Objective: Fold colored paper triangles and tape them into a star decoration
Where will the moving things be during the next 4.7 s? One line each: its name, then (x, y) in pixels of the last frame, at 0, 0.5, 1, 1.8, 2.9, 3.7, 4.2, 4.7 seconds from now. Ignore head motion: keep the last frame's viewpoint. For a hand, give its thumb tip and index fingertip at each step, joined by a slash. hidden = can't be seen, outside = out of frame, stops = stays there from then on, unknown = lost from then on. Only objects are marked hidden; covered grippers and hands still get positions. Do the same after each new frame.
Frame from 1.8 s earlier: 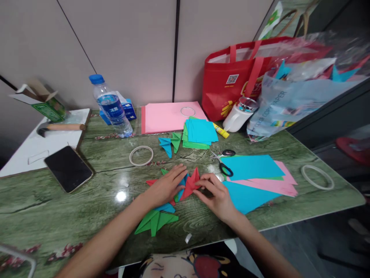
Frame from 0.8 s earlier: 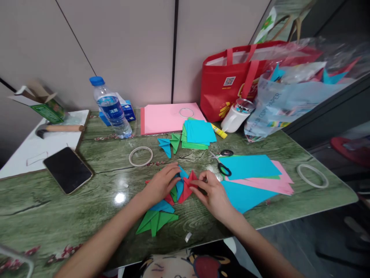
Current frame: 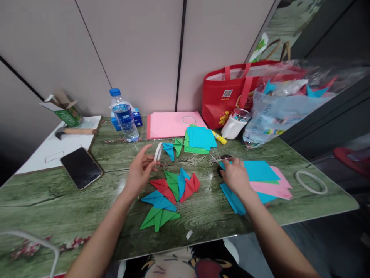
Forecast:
white tape roll: (158, 154) (156, 160) (156, 159) (163, 163) (161, 156) (145, 153) (151, 161) (151, 161)
black-handled scissors: (221, 161) (221, 154) (241, 162) (182, 167) (221, 161) stops
left hand: (157, 161)/(153, 145) (159, 164)/(155, 159) (161, 166)/(154, 151) (166, 171)/(162, 168) (159, 168)/(157, 150) (151, 166)/(153, 150) (181, 179)/(190, 180) (182, 179)/(184, 182)
right hand: (222, 169)/(222, 162) (222, 160)/(220, 160) (241, 165)/(237, 152) (186, 173)/(175, 160) (222, 162)/(218, 158) (190, 160)/(190, 161) (191, 183)/(189, 183) (189, 176)/(187, 181)

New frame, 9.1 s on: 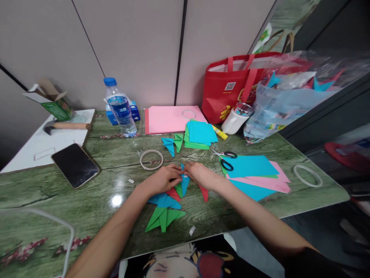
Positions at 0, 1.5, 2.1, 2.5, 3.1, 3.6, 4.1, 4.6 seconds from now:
red folded paper piece: (204, 192) (204, 192) (204, 192) (204, 192) (204, 192) (204, 178) (202, 173) (200, 172)
left hand: (183, 181)/(185, 183) (183, 182)/(184, 184) (183, 182)/(184, 184) (183, 182)/(184, 184) (181, 178)/(186, 177) (184, 174)/(187, 177) (189, 171)/(187, 175) (190, 168)/(191, 169)
right hand: (185, 173)/(186, 175) (186, 175)/(187, 176) (185, 176)/(185, 176) (185, 176)/(185, 175) (217, 183)/(217, 188) (207, 181)/(206, 174) (200, 176)/(205, 171) (199, 175)/(201, 175)

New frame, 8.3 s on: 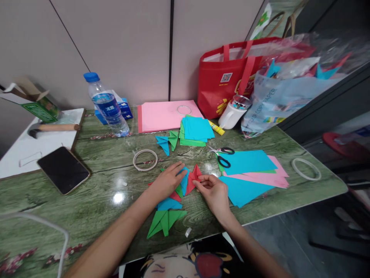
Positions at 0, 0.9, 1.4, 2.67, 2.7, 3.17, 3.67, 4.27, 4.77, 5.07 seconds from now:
red folded paper piece: (194, 178) (194, 179) (192, 181) (193, 180) (193, 180) (193, 180) (193, 180) (195, 175) (194, 171) (193, 169)
white tape roll: (145, 160) (145, 160) (145, 160) (145, 160) (145, 160) (145, 161) (125, 162) stops
left hand: (182, 179)/(187, 172) (184, 181)/(186, 174) (183, 182)/(187, 175) (178, 174)/(182, 170) (176, 173)/(181, 169) (148, 168)/(150, 161) (143, 171)/(146, 165) (174, 214)/(175, 185) (181, 210)/(176, 183) (176, 203)/(172, 176)
right hand: (194, 180)/(198, 180) (193, 182)/(203, 184) (200, 188)/(193, 181) (189, 250)/(182, 237) (188, 258)/(181, 244) (225, 232)/(222, 240) (238, 232)/(229, 218) (177, 210)/(183, 181) (183, 195)/(180, 177) (178, 195)/(178, 179)

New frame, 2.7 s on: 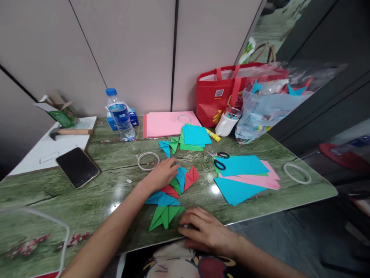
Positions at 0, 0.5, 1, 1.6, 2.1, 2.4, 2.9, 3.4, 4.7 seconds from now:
red folded paper piece: (191, 178) (191, 178) (191, 178) (193, 174) (192, 169) (192, 168) (180, 168) stops
multicolored partial paper star: (168, 195) (168, 195) (168, 195) (171, 195) (174, 192) (173, 193) (173, 196) stops
white tape roll: (149, 161) (149, 161) (132, 161) stops
left hand: (176, 172)/(180, 169) (152, 167)/(153, 161) (147, 169)/(149, 165) (174, 208)/(175, 183) (180, 205)/(175, 181) (175, 197)/(172, 174) (166, 185)/(169, 175) (184, 193)/(188, 177) (183, 195)/(186, 182)
right hand: (185, 245)/(179, 232) (217, 220)/(216, 230) (229, 221)/(222, 210) (176, 207)/(182, 180) (181, 192)/(179, 176) (178, 193)/(178, 179) (182, 196)/(175, 181) (188, 237)/(185, 214) (188, 229)/(182, 211)

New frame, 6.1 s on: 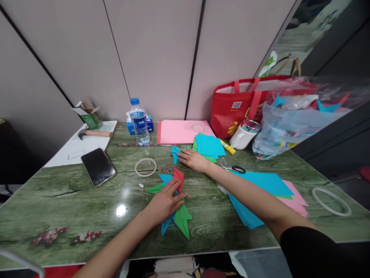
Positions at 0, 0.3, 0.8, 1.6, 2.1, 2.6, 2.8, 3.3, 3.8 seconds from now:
red folded paper piece: (179, 178) (179, 178) (179, 178) (179, 170) (179, 171) (180, 172) (179, 175) stops
green folded paper piece: (189, 152) (191, 155) (189, 171) (195, 174) (204, 178) stops
left hand: (182, 202)/(187, 195) (180, 199)/(185, 187) (182, 198)/(183, 186) (189, 206)/(185, 186) (186, 197)/(183, 186) (179, 186)/(182, 183) (172, 191)/(176, 187) (171, 202)/(176, 193) (174, 208)/(178, 193)
right hand: (183, 163)/(178, 160) (185, 166)/(185, 166) (193, 169)/(191, 163) (196, 174)/(197, 161) (205, 167)/(204, 159) (178, 234)/(172, 224) (186, 225)/(175, 222) (195, 217)/(183, 213) (195, 213)/(187, 211)

